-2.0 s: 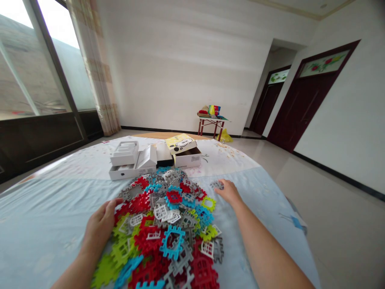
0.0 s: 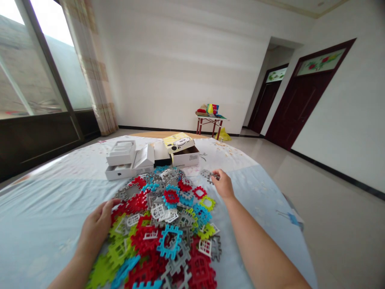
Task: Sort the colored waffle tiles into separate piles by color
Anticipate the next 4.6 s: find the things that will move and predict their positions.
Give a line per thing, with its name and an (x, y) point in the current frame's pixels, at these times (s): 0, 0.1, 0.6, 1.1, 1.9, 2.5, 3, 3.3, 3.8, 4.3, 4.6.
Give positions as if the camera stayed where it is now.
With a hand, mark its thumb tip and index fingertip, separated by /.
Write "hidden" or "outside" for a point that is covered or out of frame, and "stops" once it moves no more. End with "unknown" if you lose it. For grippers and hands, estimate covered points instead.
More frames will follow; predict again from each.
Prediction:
gray open-frame waffle tile: (215, 176) (214, 179) (215, 178) (214, 183) (209, 172) (213, 169) (207, 174) (213, 172) stops
right hand: (213, 177)/(212, 174) (214, 179)/(213, 174) (213, 181)/(211, 179) (212, 188)/(212, 178) (209, 176)/(210, 169) (209, 171)/(211, 167) (205, 176)/(205, 172) (213, 176)/(212, 174) (208, 179)/(207, 176) (206, 178)/(205, 175) (198, 185)/(195, 180)

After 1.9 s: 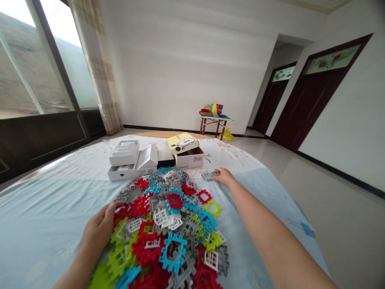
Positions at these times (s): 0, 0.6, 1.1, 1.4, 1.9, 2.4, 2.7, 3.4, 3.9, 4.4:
gray waffle tile: hidden hidden hidden hidden hidden hidden (198, 184) (203, 180) (201, 177) (201, 177)
right hand: (214, 178)/(215, 171) (214, 173)/(216, 169) (209, 179)/(210, 174) (218, 178)/(217, 176) (213, 182)/(212, 178) (211, 181)/(210, 178) (203, 188)/(200, 183) (203, 186)/(201, 182) (207, 190)/(198, 187) (207, 189)/(201, 183)

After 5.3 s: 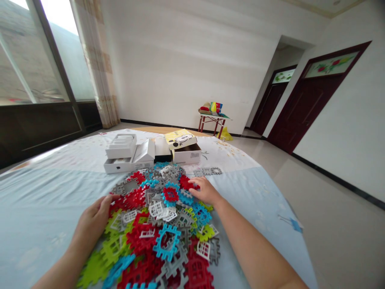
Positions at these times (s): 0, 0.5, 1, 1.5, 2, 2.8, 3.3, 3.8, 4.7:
solid red waffle tile: (187, 184) (207, 176) (219, 183) (237, 180) (239, 175) (246, 176) stops
lime green open-frame waffle tile: (208, 206) (208, 206) (208, 206) (208, 206) (208, 206) (216, 184) (216, 194) (244, 188) (241, 185)
right hand: (191, 190)/(188, 183) (213, 172)/(209, 174) (216, 188)/(220, 180) (238, 182)/(237, 178) (230, 183)/(228, 177) (218, 187)/(215, 179) (216, 202)/(214, 189) (242, 191)/(245, 184) (237, 187)/(238, 181)

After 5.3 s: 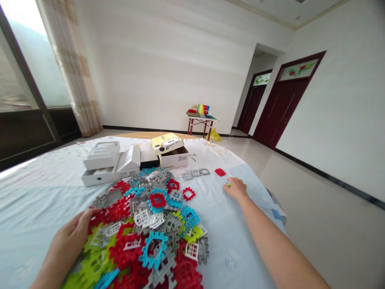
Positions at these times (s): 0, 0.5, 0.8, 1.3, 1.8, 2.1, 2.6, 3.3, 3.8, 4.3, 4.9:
red open-frame waffle tile: (189, 193) (189, 193) (189, 193) (198, 188) (202, 188) (205, 183) (214, 174) (218, 172) stops
gray waffle tile: (176, 196) (176, 196) (176, 196) (176, 196) (176, 196) (176, 196) (176, 196) (176, 196) (181, 195) (199, 187) (204, 171)
right hand: (226, 186)/(228, 180) (225, 183)/(226, 176) (198, 194)/(195, 188) (203, 183)/(201, 188) (200, 193)/(206, 183) (206, 187)/(208, 180) (215, 177)/(216, 177) (212, 178)/(211, 175) (181, 204)/(179, 193) (198, 192)/(200, 183) (205, 171)/(208, 167)

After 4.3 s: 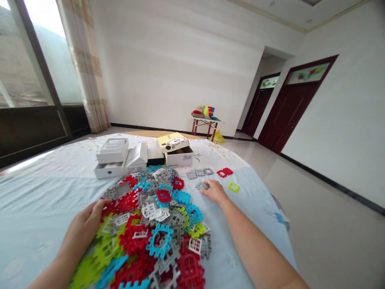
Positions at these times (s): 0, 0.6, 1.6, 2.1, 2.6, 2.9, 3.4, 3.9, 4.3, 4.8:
gray waffle tile: (203, 186) (208, 171) stops
solid blue waffle tile: (192, 210) (192, 210) (203, 186) (203, 198) (210, 193) stops
right hand: (202, 191)/(203, 182) (209, 171)/(212, 167) (203, 189)/(199, 184) (202, 203)/(201, 191) (217, 188)/(219, 182) (232, 190)/(232, 182) (230, 187)/(234, 182) (232, 189)/(234, 184) (232, 190)/(236, 184) (227, 191)/(228, 185)

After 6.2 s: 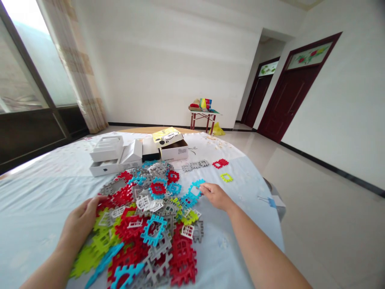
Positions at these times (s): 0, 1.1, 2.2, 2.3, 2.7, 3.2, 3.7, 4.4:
blue open-frame waffle tile: (196, 189) (215, 181) (209, 182) (209, 182) (209, 182) (209, 182) hidden hidden
blue window waffle tile: (188, 201) (188, 201) (189, 201) (189, 200) (203, 195) (205, 194) (211, 181) (211, 180)
right hand: (201, 189)/(198, 194) (219, 185)/(216, 175) (196, 208)/(190, 202) (194, 205)/(190, 202) (207, 191)/(204, 189) (206, 203)/(204, 189) (210, 183)/(214, 177) (210, 184)/(214, 177)

